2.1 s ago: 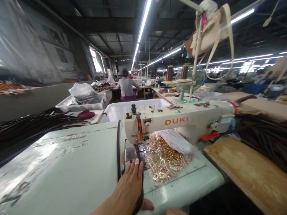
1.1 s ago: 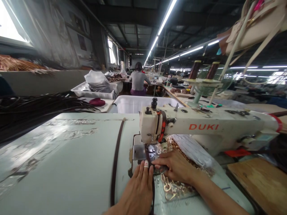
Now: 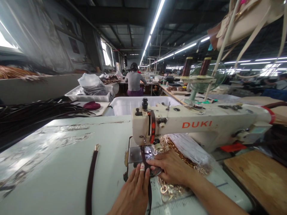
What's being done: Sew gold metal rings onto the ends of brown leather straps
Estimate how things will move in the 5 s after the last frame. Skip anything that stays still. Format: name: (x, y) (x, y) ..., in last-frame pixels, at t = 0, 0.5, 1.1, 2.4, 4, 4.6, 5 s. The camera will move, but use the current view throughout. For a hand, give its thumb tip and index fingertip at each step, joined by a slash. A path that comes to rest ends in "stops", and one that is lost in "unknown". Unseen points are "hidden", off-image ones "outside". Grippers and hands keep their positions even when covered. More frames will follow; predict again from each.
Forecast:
brown leather strap: (149, 182) (150, 182) (149, 184) (149, 186) (143, 153) (142, 151) (127, 152)
metal thread snips: (157, 171) (157, 172) (157, 172) (157, 172) (156, 169) (156, 169) (160, 176)
left hand: (138, 213)/(148, 172) outside/(149, 172) (139, 206)/(149, 171) outside/(148, 172) unknown
right hand: (155, 170)/(149, 167) (155, 171)/(149, 167) (156, 171)/(148, 165) (156, 172)/(147, 164) (156, 168)/(148, 164) (154, 169)/(156, 166) (162, 180)/(157, 163)

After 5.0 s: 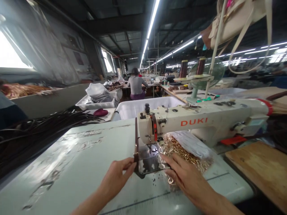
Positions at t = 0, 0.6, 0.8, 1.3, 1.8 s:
brown leather strap: (136, 149) (139, 177) (136, 188) (135, 196) (131, 207)
metal thread snips: (165, 167) (159, 182) (154, 188) (155, 190) (147, 212)
left hand: (137, 164)/(142, 164) (141, 198)/(147, 195) (141, 204)/(144, 199) (138, 211)/(142, 204) outside/(139, 214)
right hand: (167, 169)/(161, 157) (149, 191)/(152, 187) (150, 195)/(152, 193) (150, 201)/(151, 194) outside

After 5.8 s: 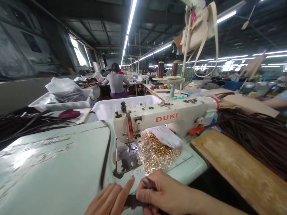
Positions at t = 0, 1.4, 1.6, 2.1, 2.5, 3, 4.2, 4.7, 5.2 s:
brown leather strap: (105, 164) (95, 160) (97, 160) (100, 161) (111, 154) (121, 155) (121, 154) (117, 160) (105, 156)
metal thread snips: (149, 185) hidden hidden (144, 152) (153, 141) (152, 144) (154, 147) (158, 142) (147, 158)
gold metal ring clasp: hidden hidden hidden (137, 161) (146, 153) (140, 154) (139, 158) (137, 159) (135, 160)
left hand: (124, 200)/(133, 178) (122, 177)/(125, 184) unknown

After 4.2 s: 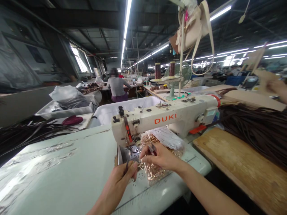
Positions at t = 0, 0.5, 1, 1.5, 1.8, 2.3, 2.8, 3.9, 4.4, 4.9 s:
brown leather strap: (120, 158) (116, 165) (104, 162) (101, 171) (102, 171) (103, 172) (101, 176) (110, 139) (129, 155) (130, 155)
metal thread snips: (152, 149) (157, 144) (146, 162) (148, 173) (144, 173) (138, 174) hidden hidden hidden hidden
gold metal ring clasp: (138, 161) (136, 163) (133, 164) (136, 170) (136, 172) (132, 183) (134, 186) (132, 161) stops
left hand: (136, 161)/(130, 177) (129, 159)/(129, 176) (134, 180)/(132, 173) (123, 185)/(127, 184) (125, 188)/(129, 182) (128, 189)/(133, 173) (126, 192)/(129, 197) (129, 160)/(129, 162) (127, 160)/(131, 159) (125, 161)/(131, 157)
right hand: (142, 161)/(141, 161) (150, 145)/(149, 147) (137, 160)/(135, 167) (137, 172)/(137, 180) (139, 180)/(136, 181) (143, 188)/(132, 189) (137, 187)/(131, 190) (132, 160)/(133, 157) (134, 160)/(133, 161) (134, 158)/(133, 157)

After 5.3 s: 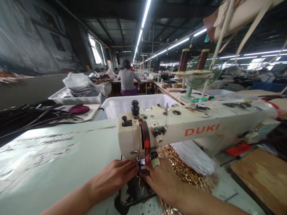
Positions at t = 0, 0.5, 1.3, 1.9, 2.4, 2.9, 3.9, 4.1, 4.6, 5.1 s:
brown leather strap: (139, 168) (139, 169) (140, 164) (138, 164) (123, 135) (116, 134) (115, 141) stops
gold metal ring clasp: (139, 179) (139, 181) (140, 176) (138, 177) hidden hidden (143, 163) (143, 165) hidden hidden
left hand: (134, 175)/(140, 170) (135, 171)/(141, 168) (134, 173)/(138, 169) (134, 161)/(138, 162) (134, 164)/(138, 164) (133, 166)/(136, 164) (135, 168)/(138, 164) (134, 167)/(138, 163) stops
right hand: (143, 172)/(140, 169) (146, 172)/(142, 171) (150, 165)/(147, 166) (147, 171)/(144, 168) (150, 180)/(143, 172) (144, 172)/(142, 172) (151, 159)/(147, 160) (150, 163)/(146, 162) (153, 162)/(147, 163) unknown

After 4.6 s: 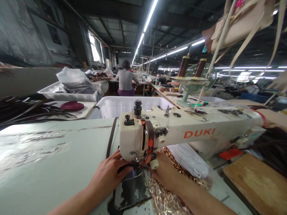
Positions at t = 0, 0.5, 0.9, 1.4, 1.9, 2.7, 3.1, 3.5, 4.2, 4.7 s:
brown leather strap: (111, 140) (112, 141) (112, 148) (131, 190) (130, 199) (128, 197) (129, 199) (130, 201) (112, 178) (104, 181)
left hand: (129, 167)/(134, 165) (131, 167)/(135, 165) (131, 166)/(135, 165) (126, 192)/(137, 191) (131, 189)/(129, 185) (128, 179)/(128, 175) (128, 170)/(128, 175) (132, 174)/(132, 180) (134, 214)/(142, 179) (132, 209)/(142, 189)

